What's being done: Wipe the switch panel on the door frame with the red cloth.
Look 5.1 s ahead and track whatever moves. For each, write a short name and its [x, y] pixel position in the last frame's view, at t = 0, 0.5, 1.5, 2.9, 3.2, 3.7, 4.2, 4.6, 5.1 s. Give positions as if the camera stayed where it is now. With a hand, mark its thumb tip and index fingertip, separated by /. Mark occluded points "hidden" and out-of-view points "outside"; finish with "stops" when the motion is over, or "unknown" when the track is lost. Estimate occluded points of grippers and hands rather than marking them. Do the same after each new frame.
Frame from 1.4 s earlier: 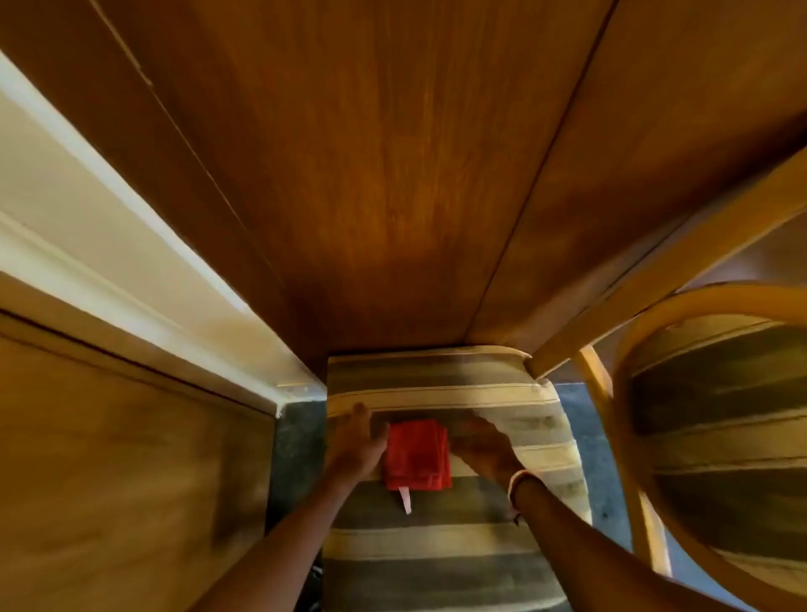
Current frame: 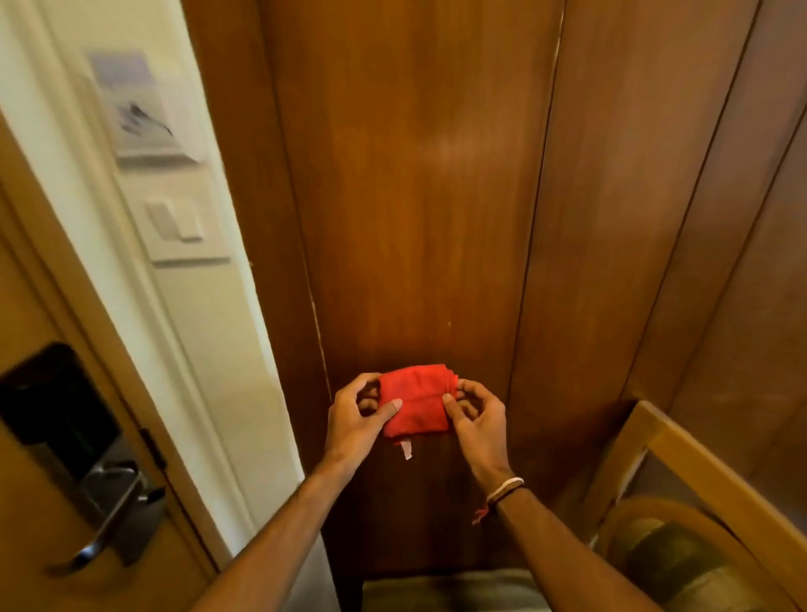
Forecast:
folded red cloth: [417, 400] [342, 220] [143, 153] [139, 148] [128, 120] [126, 121] [125, 131] [139, 159] [150, 156]
left hand: [404, 398]/[389, 376] [319, 216]/[279, 173] [193, 206]/[147, 157] [226, 196]/[156, 134] [219, 175]/[141, 107] [233, 189]/[140, 112] [229, 200]/[137, 119] [239, 223]/[155, 140] [247, 215]/[163, 137]
right hand: [446, 398]/[452, 385] [391, 224]/[401, 212] [268, 91]/[285, 29] [277, 91]/[288, 12] stops

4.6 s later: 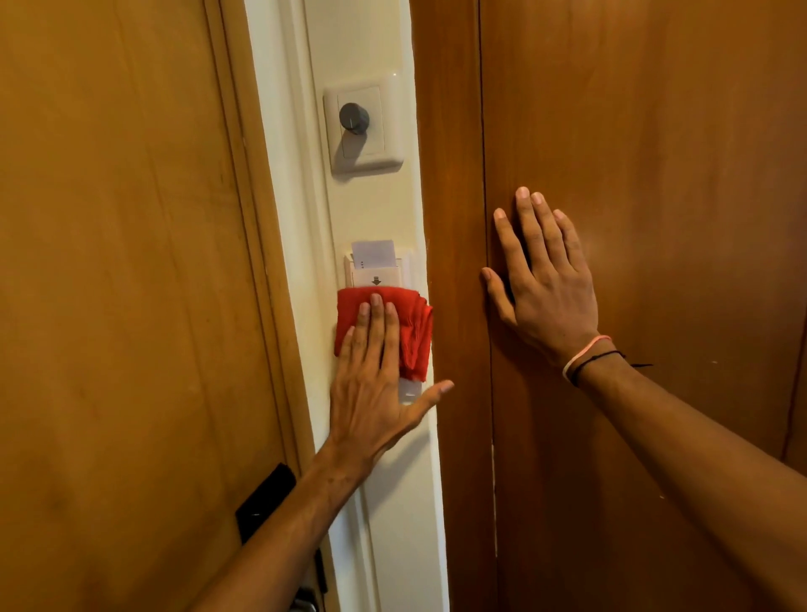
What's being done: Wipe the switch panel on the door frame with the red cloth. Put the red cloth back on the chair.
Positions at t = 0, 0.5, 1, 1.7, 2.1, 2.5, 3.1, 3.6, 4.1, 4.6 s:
folded red cloth: [385, 329] [391, 326] [402, 332] [390, 320] [378, 313] [375, 310] [388, 327] [552, 372] outside outside
left hand: [450, 380]/[388, 306] [456, 372]/[393, 302] [464, 383]/[405, 308] [452, 362]/[391, 298] [442, 357]/[380, 295] [439, 345]/[375, 292] [364, 310]/[340, 293] [523, 367]/[500, 337] outside outside
right hand: [489, 262]/[510, 203] [490, 261]/[512, 203] [491, 261]/[512, 203] [490, 261]/[511, 204] [490, 261]/[511, 204] [490, 262]/[511, 204] [396, 327]/[430, 310] [575, 364]/[587, 353] outside outside

